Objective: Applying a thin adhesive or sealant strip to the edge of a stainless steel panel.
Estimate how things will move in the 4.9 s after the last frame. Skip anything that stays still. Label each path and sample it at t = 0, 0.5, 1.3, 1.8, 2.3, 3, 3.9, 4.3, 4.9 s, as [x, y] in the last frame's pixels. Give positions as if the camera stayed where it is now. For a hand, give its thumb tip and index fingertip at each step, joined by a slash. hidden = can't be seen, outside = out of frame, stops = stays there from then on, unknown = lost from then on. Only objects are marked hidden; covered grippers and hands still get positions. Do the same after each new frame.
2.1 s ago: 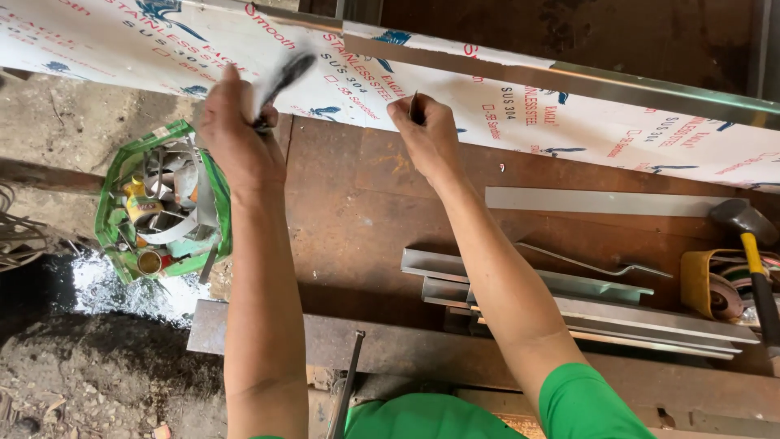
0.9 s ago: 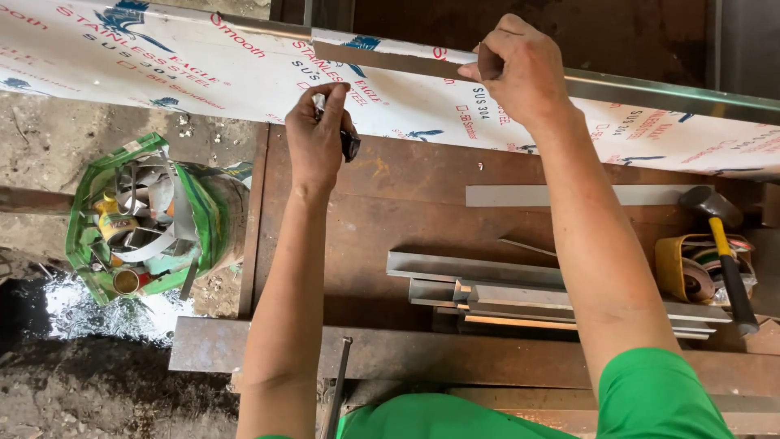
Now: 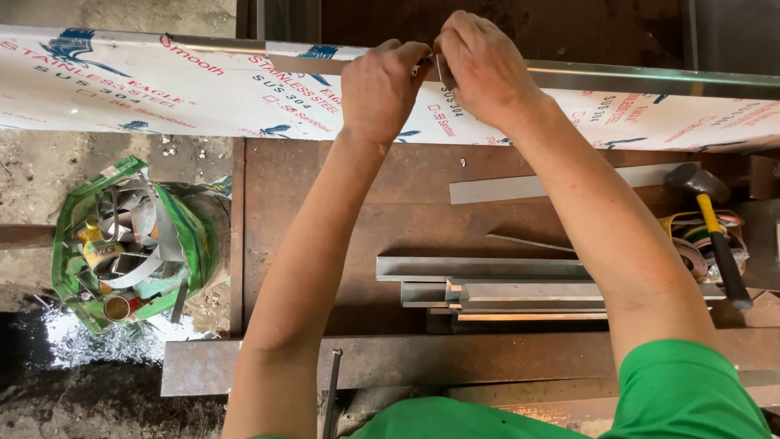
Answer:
small flat metal scraper plate: [444, 69] [469, 22] [481, 38] [462, 16] [424, 41] [358, 77] [365, 8] outside [367, 37]
crumpled wad of protective film: [420, 63] [412, 39] [433, 48] [421, 30] outside [289, 28] [319, 51] [345, 38] [289, 7]
left hand: [429, 62]/[422, 51] [429, 38]/[417, 34] [447, 45]/[437, 44] [441, 25]/[429, 22] outside [321, 5]/[316, 6] [332, 50]/[314, 29] [345, 42]/[334, 41] [311, 2]/[300, 10]
right hand: [448, 63]/[447, 52] [445, 51]/[456, 37] [454, 53]/[474, 46] [448, 21]/[462, 16] [401, 62]/[400, 34] [356, 60]/[360, 64] [343, 19]/[358, 26] [337, 12]/[347, 24] [353, 45]/[359, 40]

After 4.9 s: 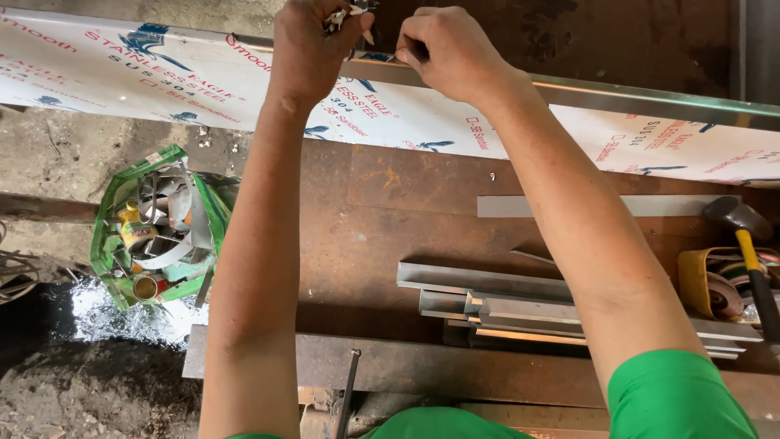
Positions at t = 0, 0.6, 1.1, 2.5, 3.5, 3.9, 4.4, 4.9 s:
small flat metal scraper plate: [417, 50] [407, 13] [399, 19] [401, 221] [639, 320] outside outside outside
crumpled wad of protective film: [347, 17] [345, 8] hidden [383, 194] [618, 247] outside hidden hidden
left hand: [369, 14]/[357, 21] [364, 23]/[350, 21] outside/[213, 4] [373, 168]/[380, 168] [661, 234]/[635, 240] outside outside outside
right hand: [402, 57]/[409, 52] [388, 18]/[395, 14] [383, 27]/[384, 21] [381, 213]/[386, 199] [627, 314]/[643, 307] outside outside outside

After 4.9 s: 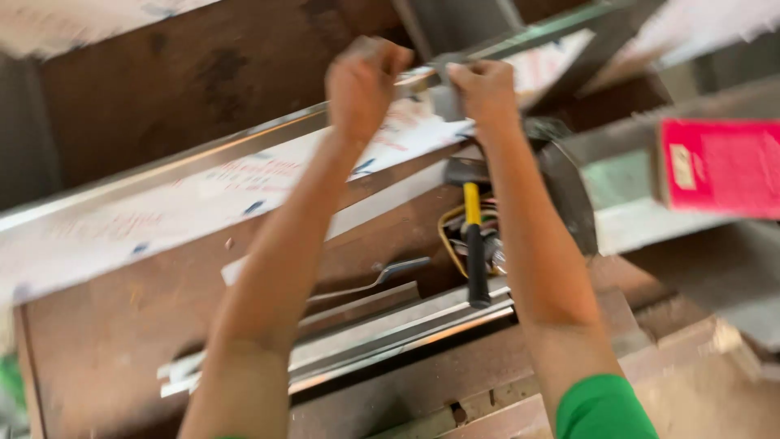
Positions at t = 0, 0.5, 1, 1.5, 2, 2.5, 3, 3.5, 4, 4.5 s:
small flat metal scraper plate: [446, 88] [282, 301] outside outside outside outside outside outside outside outside
left hand: [398, 62]/[402, 59] [307, 339]/[326, 344] outside outside outside outside outside outside outside outside
right hand: [458, 70]/[463, 85] [282, 299]/[287, 300] outside outside outside outside outside outside outside outside

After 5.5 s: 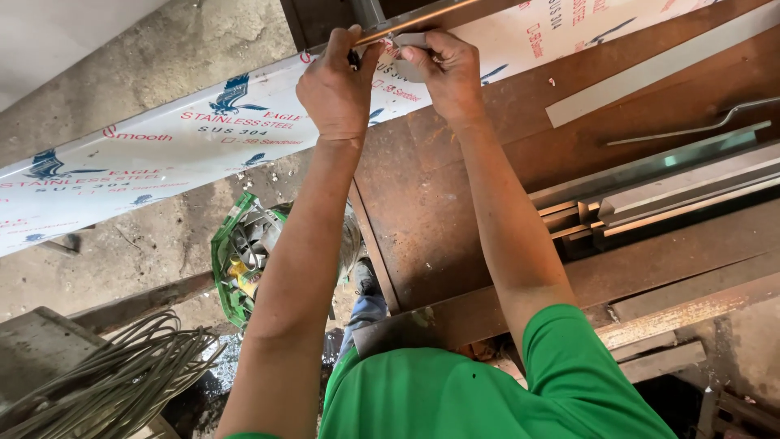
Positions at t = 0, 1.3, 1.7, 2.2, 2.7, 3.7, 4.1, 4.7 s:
small flat metal scraper plate: [411, 56] [415, 70] [412, 78] [417, 78] [409, 77] [409, 79] [403, 79] [400, 84]
left hand: [380, 43]/[356, 36] [364, 112]/[389, 60] [373, 100]/[395, 59] [361, 102]/[384, 65] [365, 97]/[396, 56] [370, 96]/[383, 57] [371, 97]/[391, 57] [374, 97]/[391, 57]
right hand: [402, 52]/[406, 47] [407, 63]/[409, 57] [405, 66]/[404, 63] [411, 67]/[409, 61] [404, 65]/[403, 61] [405, 65]/[402, 62] [403, 68]/[400, 64] [400, 73]/[397, 68]

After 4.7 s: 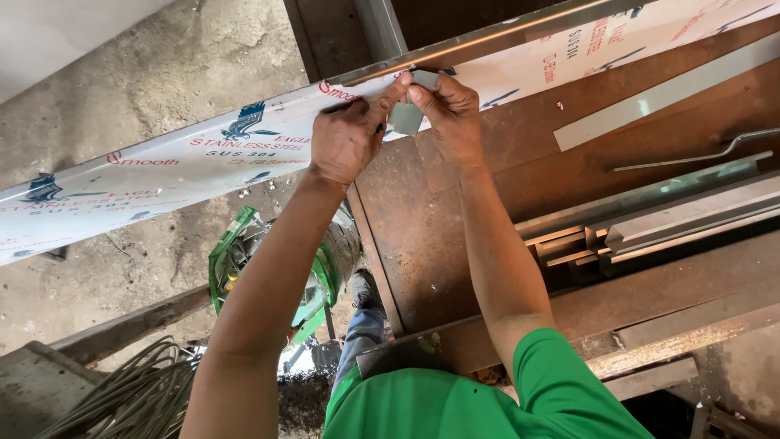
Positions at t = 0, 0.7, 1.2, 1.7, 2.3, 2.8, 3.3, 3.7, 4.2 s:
small flat metal scraper plate: [412, 102] [410, 103] [407, 103] [409, 104] [409, 102] [410, 113] [439, 130] [429, 130] [413, 154]
left hand: [384, 113]/[406, 77] [380, 114]/[404, 76] [374, 114]/[404, 74] [379, 123]/[404, 81] [375, 114]/[406, 72] [378, 126]/[406, 90] [389, 99]/[403, 70] [389, 102]/[398, 93] [380, 128]/[390, 113]
right hand: [413, 91]/[410, 86] [413, 86]/[409, 85] [411, 83]/[407, 80] [411, 92]/[408, 84] [413, 86]/[410, 82] [412, 101]/[408, 92] [430, 115]/[436, 112] [412, 79]/[415, 94] [409, 104]/[413, 114]

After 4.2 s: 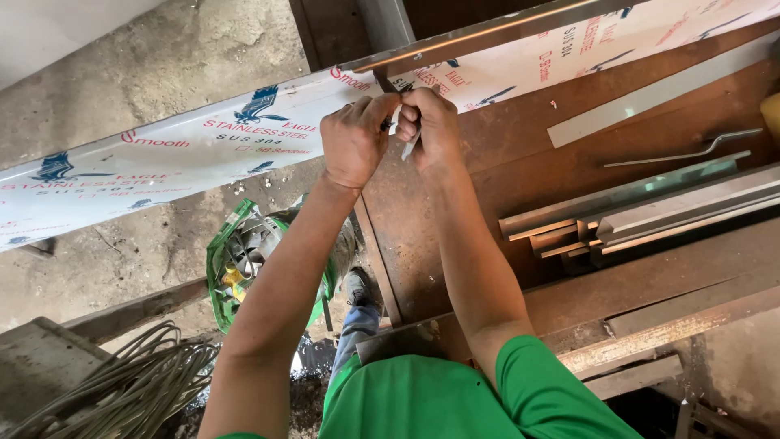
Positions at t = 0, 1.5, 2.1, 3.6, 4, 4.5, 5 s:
small flat metal scraper plate: [412, 140] [268, 127] [287, 262] [277, 115] [273, 130] [269, 149] [265, 168]
crumpled wad of protective film: hidden [290, 241] hidden [226, 160] [201, 138] [210, 151] hidden
long narrow strip of protective film: [394, 118] [262, 175] [235, 231] [275, 174] [255, 158] [263, 170] [237, 195]
left hand: [382, 113]/[392, 98] [299, 227]/[292, 231] [154, 158]/[184, 152] [241, 147]/[245, 148] [217, 125]/[228, 123] [229, 140]/[232, 134] [207, 161]/[222, 160]
right hand: [409, 92]/[413, 101] [240, 141]/[265, 151] [269, 267]/[281, 264] [245, 121]/[252, 132] [243, 108]/[248, 121] [246, 121]/[255, 134] [242, 177]/[242, 174]

